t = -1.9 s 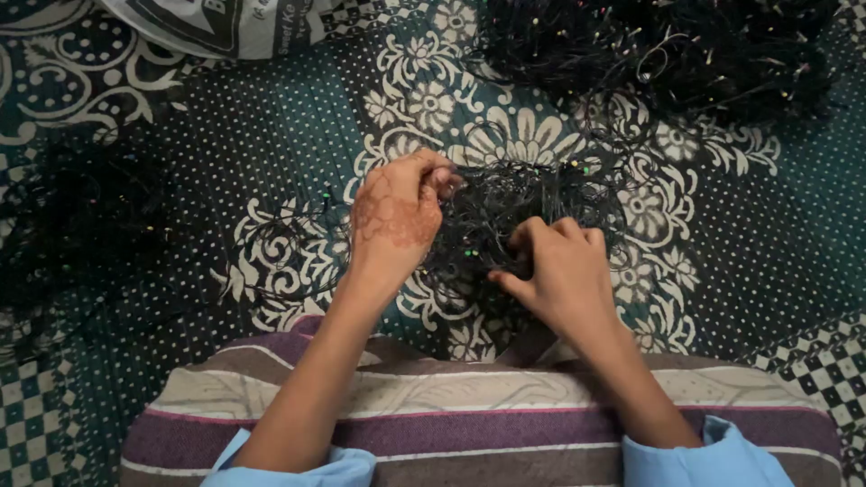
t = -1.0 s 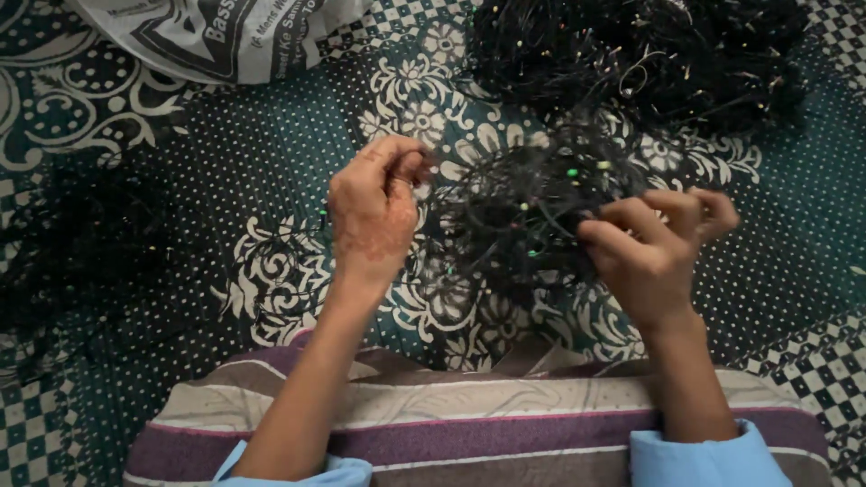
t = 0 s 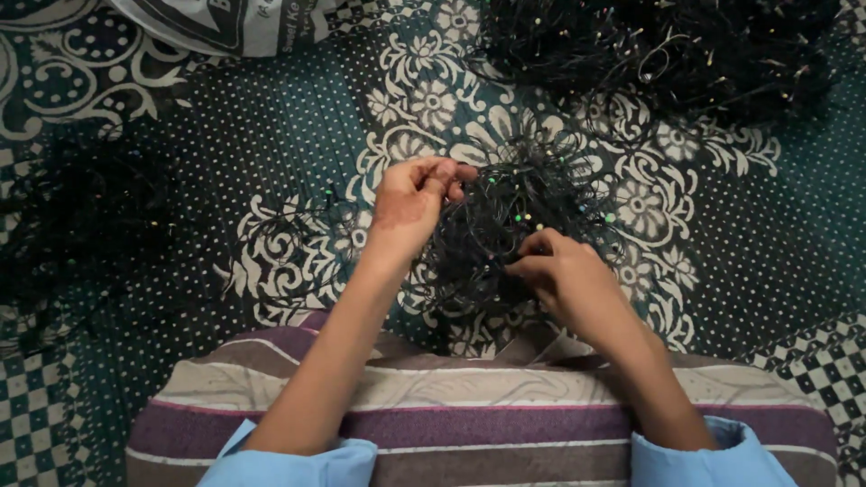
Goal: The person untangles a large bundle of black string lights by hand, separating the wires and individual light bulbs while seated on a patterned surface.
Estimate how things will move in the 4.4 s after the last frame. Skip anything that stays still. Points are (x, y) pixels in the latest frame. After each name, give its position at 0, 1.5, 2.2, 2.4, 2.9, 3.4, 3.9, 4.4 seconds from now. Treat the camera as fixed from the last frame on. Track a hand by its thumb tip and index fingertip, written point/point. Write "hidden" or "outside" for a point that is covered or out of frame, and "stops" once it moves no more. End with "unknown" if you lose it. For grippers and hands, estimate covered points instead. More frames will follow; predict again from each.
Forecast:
tangled bundle of black string lights: (511, 227) (518, 250) (510, 228) (511, 226) (526, 234) (514, 220) (556, 237) (532, 224)
left hand: (451, 163)/(469, 173) (474, 200)/(477, 176) (428, 170)/(437, 127) (410, 175)/(424, 134) (336, 133)/(339, 106) (288, 126)/(297, 89) (233, 125)/(243, 90) (374, 169)/(332, 128)
right hand: (536, 286)/(512, 270) (563, 211)/(571, 209) (530, 289)/(500, 232) (555, 261)/(539, 206) (609, 165)/(612, 130) (517, 291)/(511, 243) (637, 246)/(623, 215) (507, 191)/(537, 146)

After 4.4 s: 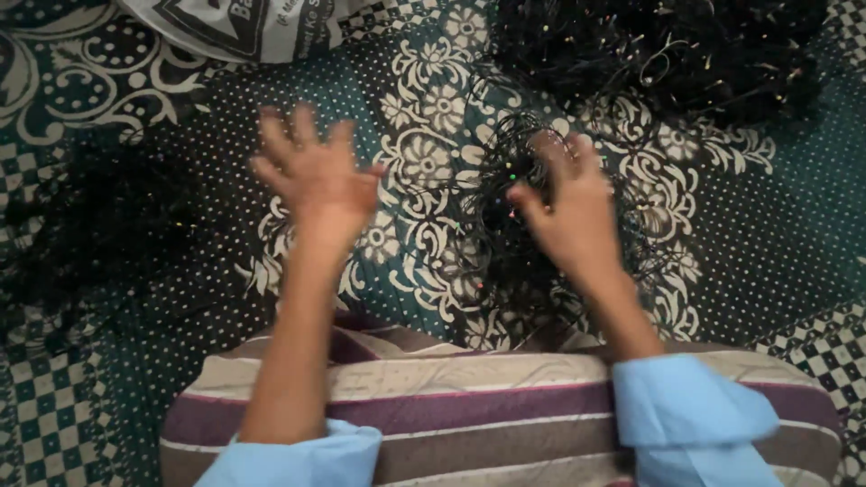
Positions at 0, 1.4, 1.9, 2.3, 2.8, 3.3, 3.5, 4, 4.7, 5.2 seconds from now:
tangled bundle of black string lights: (539, 223) (564, 239) (560, 237) (557, 235) (555, 240) (530, 228) (527, 240) (563, 251) (557, 247) (563, 258)
left hand: (387, 169)/(347, 129) (496, 214)/(495, 206) (484, 208)/(471, 175) (530, 250)/(534, 228) (524, 228)/(515, 203) (449, 133)/(441, 146) (454, 146)/(441, 146) (473, 178)/(473, 165) (471, 225)/(465, 188) (496, 200)/(503, 181)
right hand: (515, 191)/(544, 149) (630, 230)/(639, 217) (650, 208)/(646, 224) (660, 201)/(636, 207) (599, 226)/(611, 198) (545, 251)/(558, 221) (557, 257)/(559, 226) (516, 206)/(492, 201) (687, 186)/(654, 188) (714, 181)/(669, 187)

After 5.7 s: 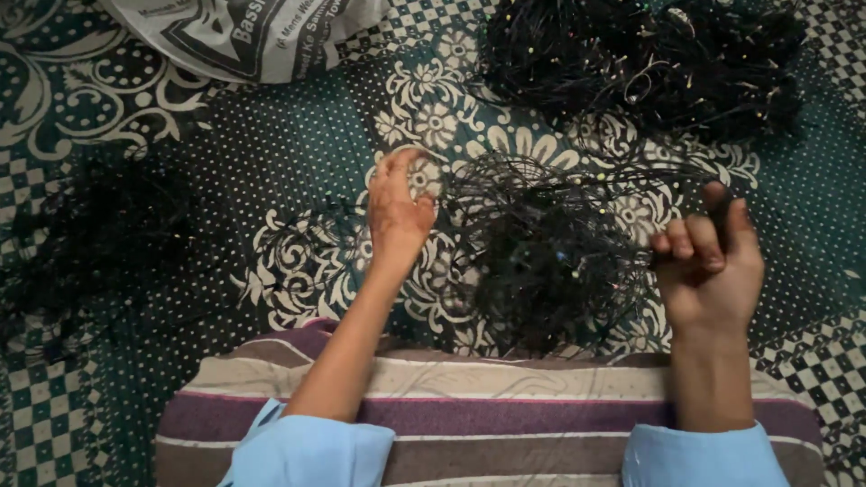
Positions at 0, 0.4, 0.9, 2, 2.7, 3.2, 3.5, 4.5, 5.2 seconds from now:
tangled bundle of black string lights: (544, 264) (555, 260) (544, 260) (541, 248) (537, 259) (550, 249) (547, 255) (542, 257) (553, 248)
left hand: (423, 195)/(418, 151) (538, 276)/(531, 207) (456, 217)/(447, 204) (495, 256)/(488, 234) (427, 178)/(433, 177) (561, 286)/(531, 256) (527, 278)/(517, 230) (489, 219)/(488, 210) (522, 288)/(545, 271)
right hand: (746, 201)/(717, 199) (701, 205)/(657, 202) (713, 208)/(666, 201) (661, 209)/(616, 200) (752, 204)/(702, 193) (746, 201)/(695, 188) (710, 202)/(661, 196) (646, 218)/(599, 212) (509, 297)/(492, 288)

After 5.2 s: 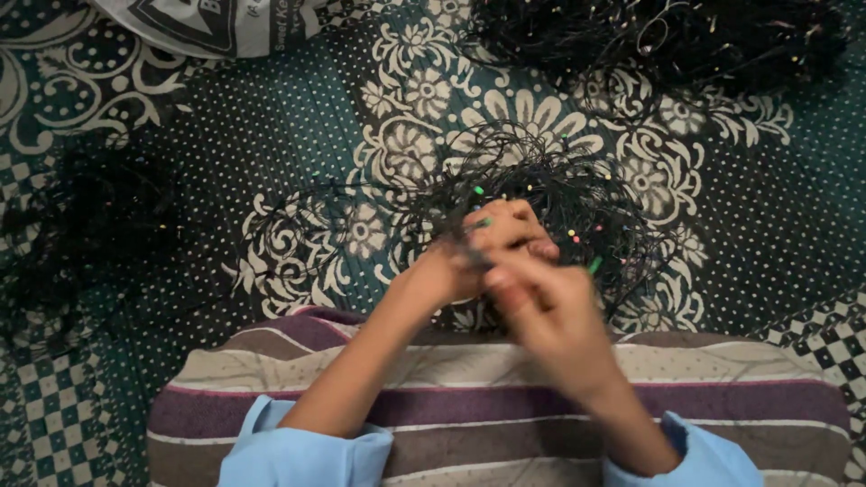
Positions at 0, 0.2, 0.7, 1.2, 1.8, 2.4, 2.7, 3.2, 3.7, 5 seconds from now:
tangled bundle of black string lights: (555, 219) (553, 241) (558, 234) (557, 233) (553, 240) (553, 245) (533, 244) (525, 249) (540, 240) (523, 236)
left hand: (527, 263)/(551, 244) (518, 234)/(530, 222) (503, 228)/(502, 209) (491, 172)/(496, 171) (489, 211)/(477, 215) (495, 223)/(516, 201) (449, 170)/(466, 147) (525, 226)/(525, 199) (464, 164)/(470, 131) (492, 171)/(491, 167)
right hand: (505, 275)/(488, 266) (688, 188)/(634, 189) (767, 169)/(695, 180) (798, 167)/(723, 163) (849, 173)/(793, 181) (671, 321)/(629, 322) (801, 258)/(778, 286) (559, 233)/(547, 201) (773, 169)/(743, 183) (823, 256)/(787, 233)

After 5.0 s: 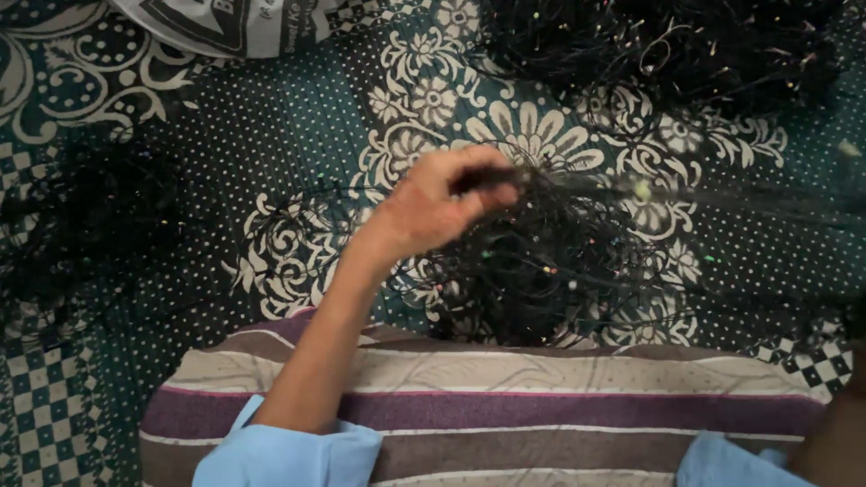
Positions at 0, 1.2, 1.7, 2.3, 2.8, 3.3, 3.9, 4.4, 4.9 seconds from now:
tangled bundle of black string lights: (534, 257) (560, 274) (544, 280) (557, 265) (555, 264) (559, 266) (543, 265) (548, 264) (553, 269)
left hand: (512, 193)/(510, 189) (529, 229)/(543, 213) (533, 238)/(552, 217) (487, 222)/(488, 198) (371, 144)/(377, 135) (501, 213)/(512, 186) (516, 234)/(520, 205) (506, 227)/(519, 224) (500, 229)/(528, 197)
right hand: (822, 295)/(788, 271) (727, 249)/(701, 300) (550, 251)/(571, 200) (703, 201)/(676, 224) (794, 195)/(756, 225) (690, 206)/(670, 218) (630, 282)/(613, 285) (648, 270)/(630, 260) (654, 212)/(649, 199)

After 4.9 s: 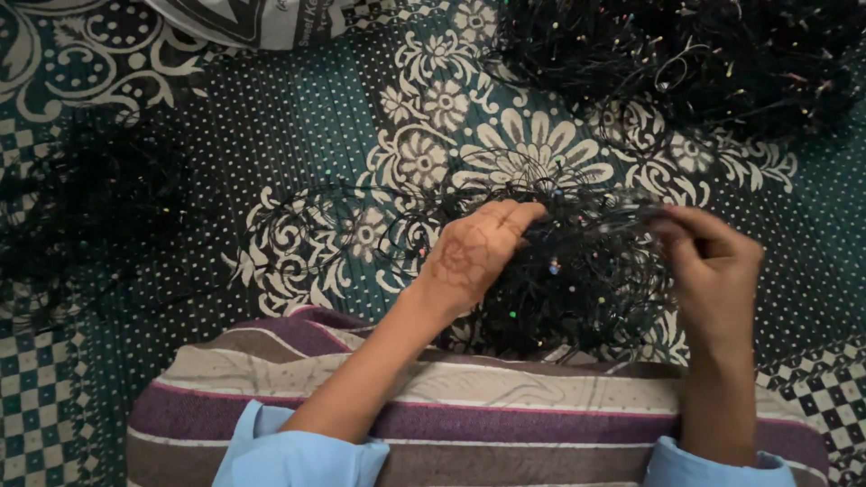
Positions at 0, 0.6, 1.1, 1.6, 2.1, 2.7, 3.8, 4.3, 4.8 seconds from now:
tangled bundle of black string lights: (558, 277) (554, 263) (559, 263) (567, 270) (564, 288) (561, 317) (545, 288) (487, 285) (468, 287)
left hand: (506, 233)/(537, 202) (451, 163)/(460, 150) (508, 193)/(511, 170) (554, 261)/(546, 218) (505, 210)/(509, 212) (561, 204)/(540, 215) (510, 109)/(519, 119) (548, 93)/(564, 98) (458, 162)/(464, 157)
right hand: (662, 224)/(657, 210) (744, 211)/(742, 197) (699, 209)/(690, 208) (677, 220)/(671, 214) (637, 244)/(639, 224) (617, 215)/(587, 249) (823, 232)/(772, 259) outside/(808, 251) outside

